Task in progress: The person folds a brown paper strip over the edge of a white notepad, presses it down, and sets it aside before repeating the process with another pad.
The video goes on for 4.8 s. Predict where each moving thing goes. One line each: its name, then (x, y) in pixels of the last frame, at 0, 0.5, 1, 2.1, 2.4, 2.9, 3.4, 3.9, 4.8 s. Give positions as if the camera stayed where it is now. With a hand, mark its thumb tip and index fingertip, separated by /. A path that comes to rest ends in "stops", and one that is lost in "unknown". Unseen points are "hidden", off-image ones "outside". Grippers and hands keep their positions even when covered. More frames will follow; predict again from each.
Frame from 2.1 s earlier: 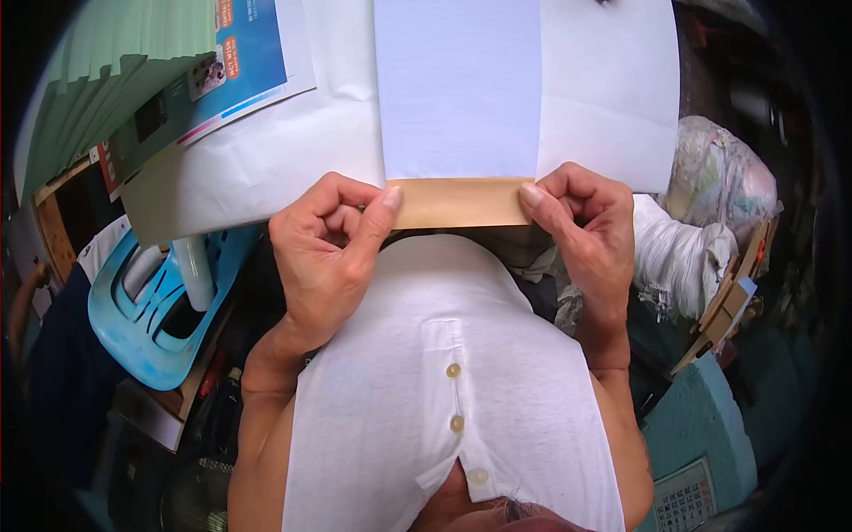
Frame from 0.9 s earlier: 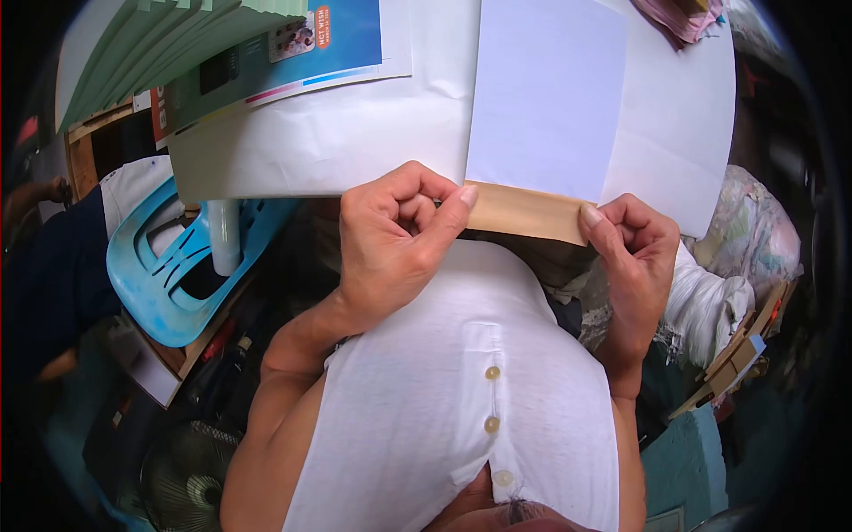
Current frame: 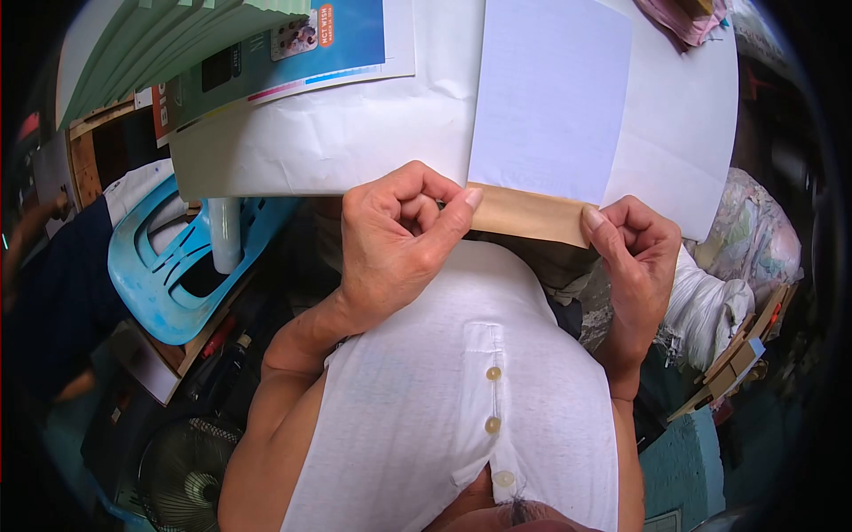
white notepad with grey backing: (551, 97) (551, 97) (551, 97) (573, 68) (582, 70) (570, 83) (551, 96) (553, 76) (596, 264)
brown paper strip: (530, 215) (527, 214) (527, 209) (501, 177) (496, 180) (502, 175) (532, 181) (541, 146) (692, 311)
right hand: (591, 208)/(597, 238) (588, 208)/(592, 239) (588, 203)/(590, 236) (522, 171)/(563, 145) (520, 178)/(560, 145) (521, 195)/(566, 138) (594, 197)/(629, 177) (530, 247)/(553, 224) (670, 310)/(748, 298)

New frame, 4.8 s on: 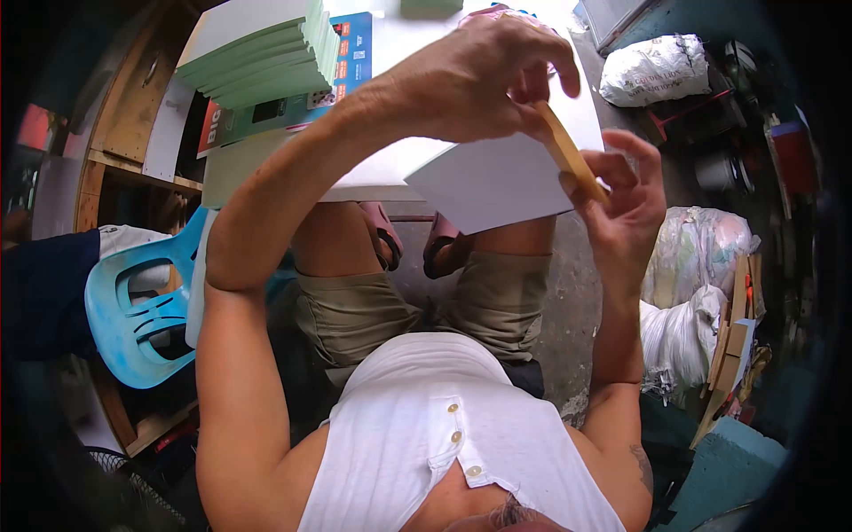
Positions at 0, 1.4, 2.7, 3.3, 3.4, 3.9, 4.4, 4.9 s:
white notepad with grey backing: (503, 170) (463, 130) stops
brown paper strip: (571, 156) (466, 192) (464, 186) (466, 178) stops
left hand: (546, 121)/(568, 94) (438, 190)/(450, 157) (424, 180)/(427, 166) (427, 172)/(419, 164) (427, 171)/(417, 164) (426, 172)/(416, 167) (421, 172)/(416, 168) (405, 152)/(411, 137)
right hand: (568, 179)/(605, 134) (498, 193)/(505, 150) (515, 184)/(516, 180) (512, 169)/(515, 168) (511, 168)/(515, 167) (509, 175)/(515, 170) (503, 177)/(512, 159) (529, 138)/(531, 132)

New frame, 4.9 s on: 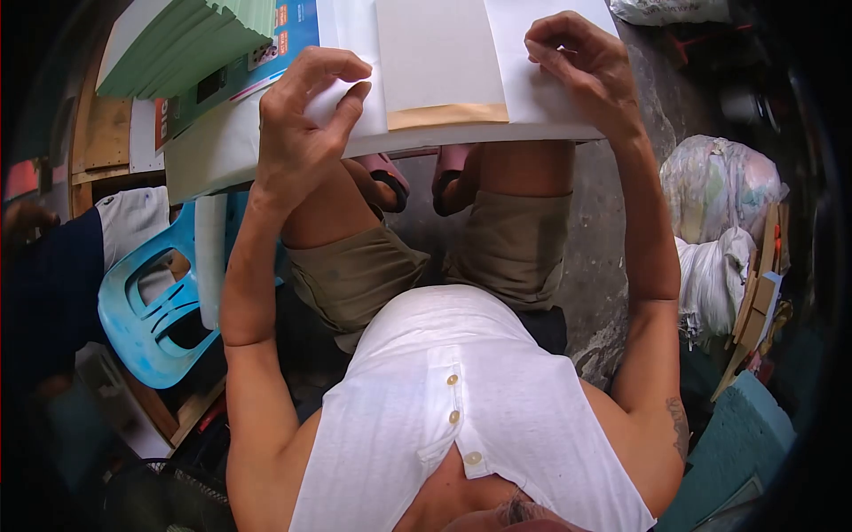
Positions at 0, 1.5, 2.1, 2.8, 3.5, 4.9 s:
white notepad with grey backing: (439, 56) (434, 54) (432, 51) (432, 55) (428, 44) (414, 49)
brown paper strip: (447, 116) (449, 115) (446, 114) (445, 115) hidden (407, 120)
left hand: (364, 94)/(365, 75) (445, 123)/(426, 80) (421, 113)/(418, 69) (395, 106)/(406, 65) (486, 143)/(489, 121) (373, 97)/(373, 49)
right hand: (529, 56)/(530, 48) (487, 117)/(494, 62) (456, 110)/(479, 51) (471, 69)/(485, 33) (516, 121)/(548, 61) (445, 122)/(421, 84)

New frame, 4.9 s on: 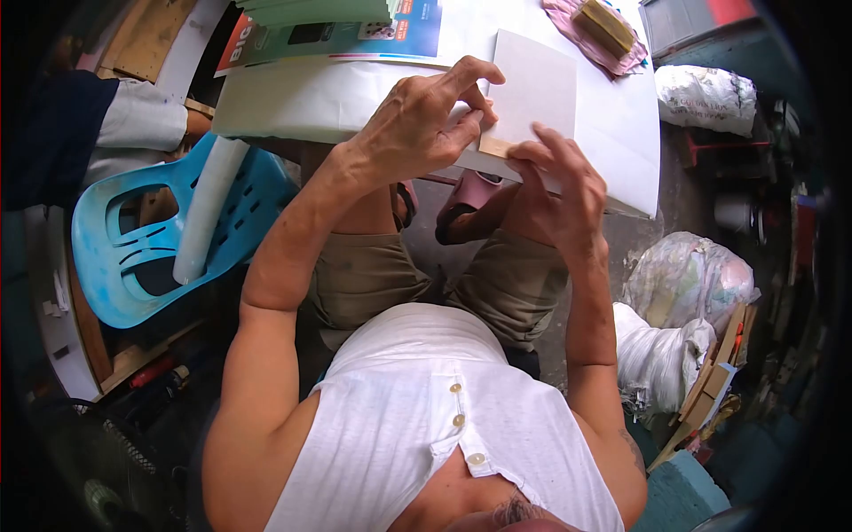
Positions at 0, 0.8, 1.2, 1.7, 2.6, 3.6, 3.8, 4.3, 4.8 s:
white notepad with grey backing: (531, 96) (529, 95) (529, 99) (524, 144) outside outside stops
brown paper strip: (503, 149) (504, 152) (515, 160) (414, 49) outside outside stops
left hand: (474, 117)/(499, 79) (473, 118)/(489, 84) (482, 134)/(485, 102) (510, 149)/(550, 102) outside outside (561, 24)/(565, 13) (563, 13)/(562, 8) outside
right hand: (521, 162)/(533, 126) (538, 183)/(546, 146) (552, 179)/(566, 153) (540, 151)/(572, 115) outside (602, 26)/(605, 57) (641, 34)/(643, 54) (603, 39)/(620, 47) (581, 41)/(602, 39)

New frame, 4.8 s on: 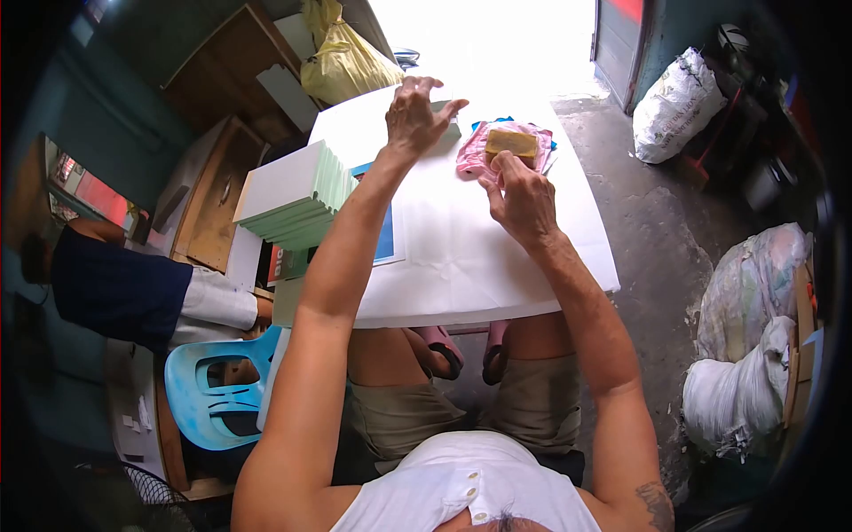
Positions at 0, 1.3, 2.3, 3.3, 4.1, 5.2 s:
white notepad with green pages: hidden (504, 290) (490, 266) stops
left hand: (467, 110)/(437, 86) (466, 330)/(507, 279) (494, 286)/(502, 237) (495, 300)/(510, 241) (492, 307)/(519, 248) (493, 306)/(513, 239)
right hand: (485, 184)/(497, 171) (535, 196)/(548, 187) (541, 284)/(556, 273) (506, 309)/(501, 294) (519, 305)/(518, 289) (530, 285)/(530, 261)

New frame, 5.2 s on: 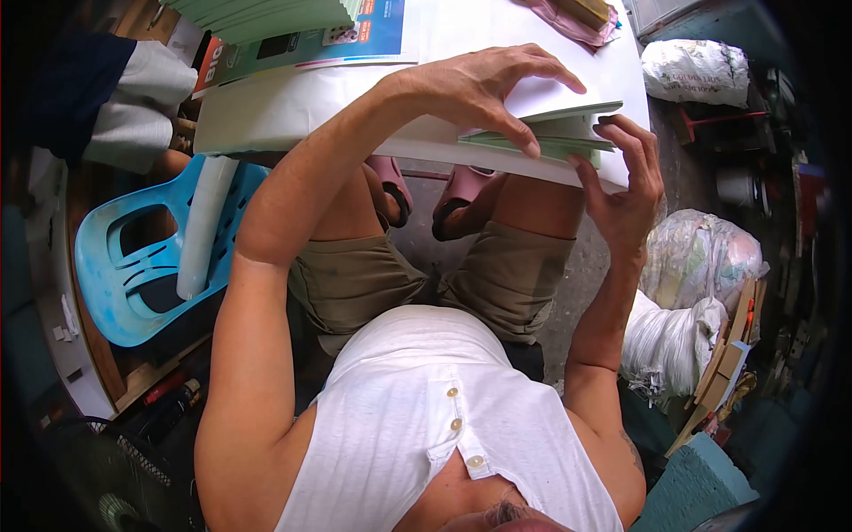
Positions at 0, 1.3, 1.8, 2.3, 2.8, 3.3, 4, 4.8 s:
white notepad with green pages: (546, 112) (534, 81) (532, 112) (485, 94) (502, 95) stops
brown paper strip: hidden hidden (481, 237) (506, 220) (540, 151) (640, 150) (621, 146) (579, 61)
left hand: (534, 161)/(580, 92) (506, 101)/(541, 19) (519, 103)/(525, 31) (426, 157)/(429, 105) (507, 158)/(504, 86) (488, 15)/(481, 6) outside (597, 66)/(589, 41)
right hand: (581, 153)/(600, 127) (506, 147)/(509, 124) (509, 207)/(505, 183) (521, 176)/(522, 158) (576, 160)/(585, 137) (651, 153)/(665, 145) (651, 155)/(668, 148) (624, 92)/(620, 75)

